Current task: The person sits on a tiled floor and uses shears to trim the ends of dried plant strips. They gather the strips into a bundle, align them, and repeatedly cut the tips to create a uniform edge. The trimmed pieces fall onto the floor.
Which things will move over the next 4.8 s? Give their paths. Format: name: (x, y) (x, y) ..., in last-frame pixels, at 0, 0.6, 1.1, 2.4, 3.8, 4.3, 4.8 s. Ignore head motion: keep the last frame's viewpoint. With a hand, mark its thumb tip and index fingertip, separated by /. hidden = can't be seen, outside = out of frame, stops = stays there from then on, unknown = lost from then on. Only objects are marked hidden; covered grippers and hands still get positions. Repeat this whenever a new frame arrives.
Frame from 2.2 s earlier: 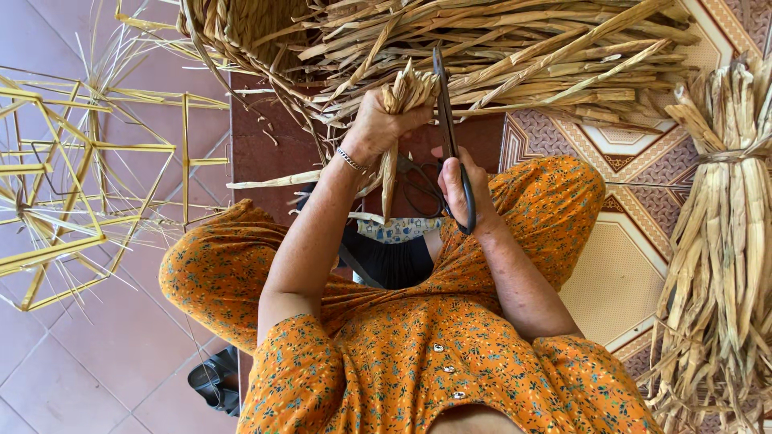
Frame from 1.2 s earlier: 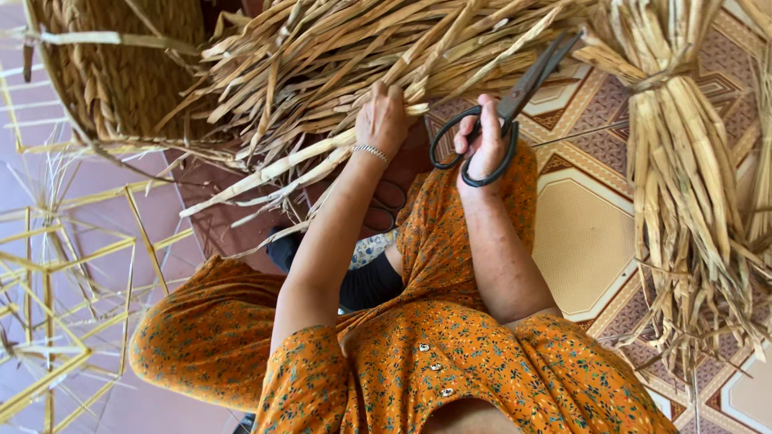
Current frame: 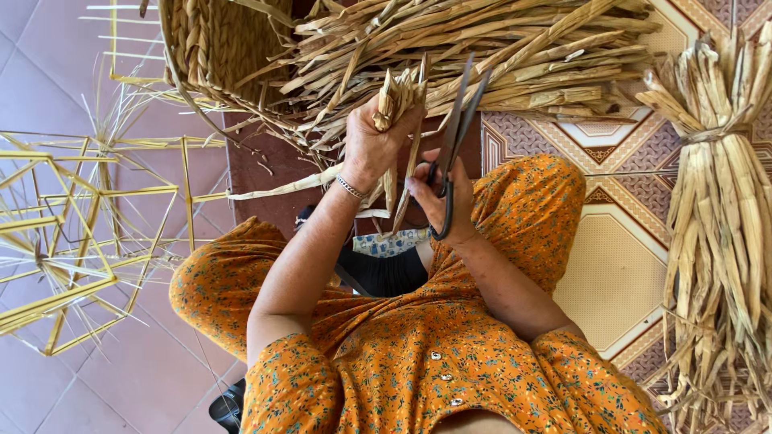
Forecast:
large black-handled shears: (450, 151) (436, 150) (432, 152) (506, 116) (436, 145) (438, 145) (537, 129)
handful of dried plant strips: (388, 118) (382, 121) (384, 122) (398, 176) (384, 120) (387, 121) (372, 98)
left hand: (420, 108)/(418, 101) (408, 119)/(409, 115) (407, 123)/(411, 126) (417, 181)/(411, 176) (411, 113)/(408, 110) (414, 120)/(411, 117) (402, 89)/(388, 76)
right hand: (410, 181)/(426, 157) (436, 175)/(421, 152) (431, 172)/(420, 164) (474, 112)/(485, 104) (431, 167)/(425, 149) (437, 164)/(425, 163) (545, 136)/(505, 127)

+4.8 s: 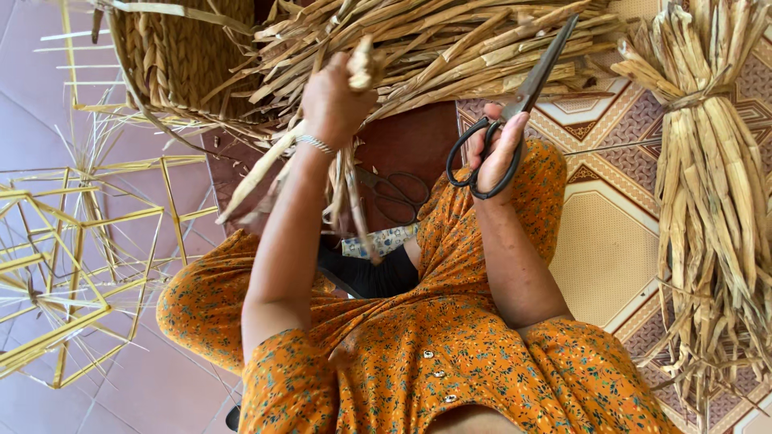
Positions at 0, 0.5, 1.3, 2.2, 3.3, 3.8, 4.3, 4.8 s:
large black-handled shears: (516, 111) (498, 114) (464, 99) (415, 132) (411, 138) (436, 97) (421, 116) (421, 116)
handful of dried plant strips: (346, 96) (400, 84) (390, 131) (351, 114) (351, 118) (297, 100) (354, 118) (448, 85)
left hand: (375, 84)/(359, 73) (417, 80)/(408, 72) (412, 136)/(409, 119) (377, 101)/(382, 102) (377, 108)/(381, 112) (319, 76)/(321, 71) (379, 76)/(392, 49) (440, 163)/(436, 139)
right hand: (524, 118)/(484, 112) (506, 115)/(471, 116) (424, 131)/(440, 96) (413, 163)/(409, 131) (417, 165)/(406, 157) (424, 127)/(451, 89) (384, 182)/(385, 88) (473, 43)/(467, 42)

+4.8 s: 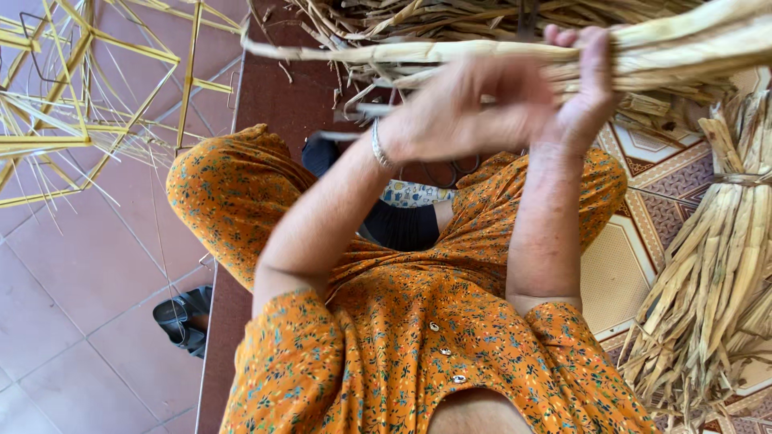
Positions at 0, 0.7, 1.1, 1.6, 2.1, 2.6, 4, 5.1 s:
large black-handled shears: (527, 27) (527, 27) (527, 27) (515, 74) (533, 81) (485, 127) (423, 102) (424, 110)
handful of dried plant strips: (567, 63) (454, 178) (231, 129) outside (291, 18) (306, 25) (316, 49) (320, 65)
left hand: (535, 135)/(536, 111) (367, 89)/(372, 92) (196, 72)/(220, 85) (337, 2)/outside outside/(329, 33) outside/(333, 50) (345, 47)/(353, 44) (343, 71)/(356, 66)
right hand: (605, 33)/(592, 30) (495, 208)/(506, 196) (405, 220)/(377, 213) (488, 123)/(511, 100) (513, 96)/(548, 86) (478, 145)/(477, 143) (438, 146)/(438, 94) (429, 163)/(436, 111)

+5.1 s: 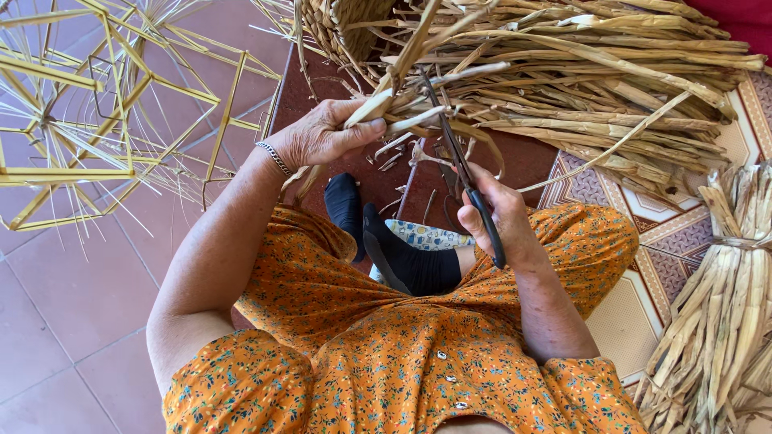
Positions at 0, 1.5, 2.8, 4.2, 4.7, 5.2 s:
large black-handled shears: (464, 171) (483, 134) (457, 207) (482, 225) (498, 199) (487, 180)
handful of dried plant strips: (359, 118) (357, 129) (284, 94) (279, 103) (291, 112) (313, 123)
left hand: (382, 126)/(391, 120) (378, 143)/(386, 118) (308, 76)/(324, 81) (313, 95)/(310, 101) (328, 119)/(321, 112) (345, 140)/(345, 127)
right hand: (459, 214)/(461, 164) (506, 155)/(463, 138) (485, 236)/(433, 204) (490, 275)/(468, 226) (493, 243)/(479, 193) (485, 222)/(469, 177)

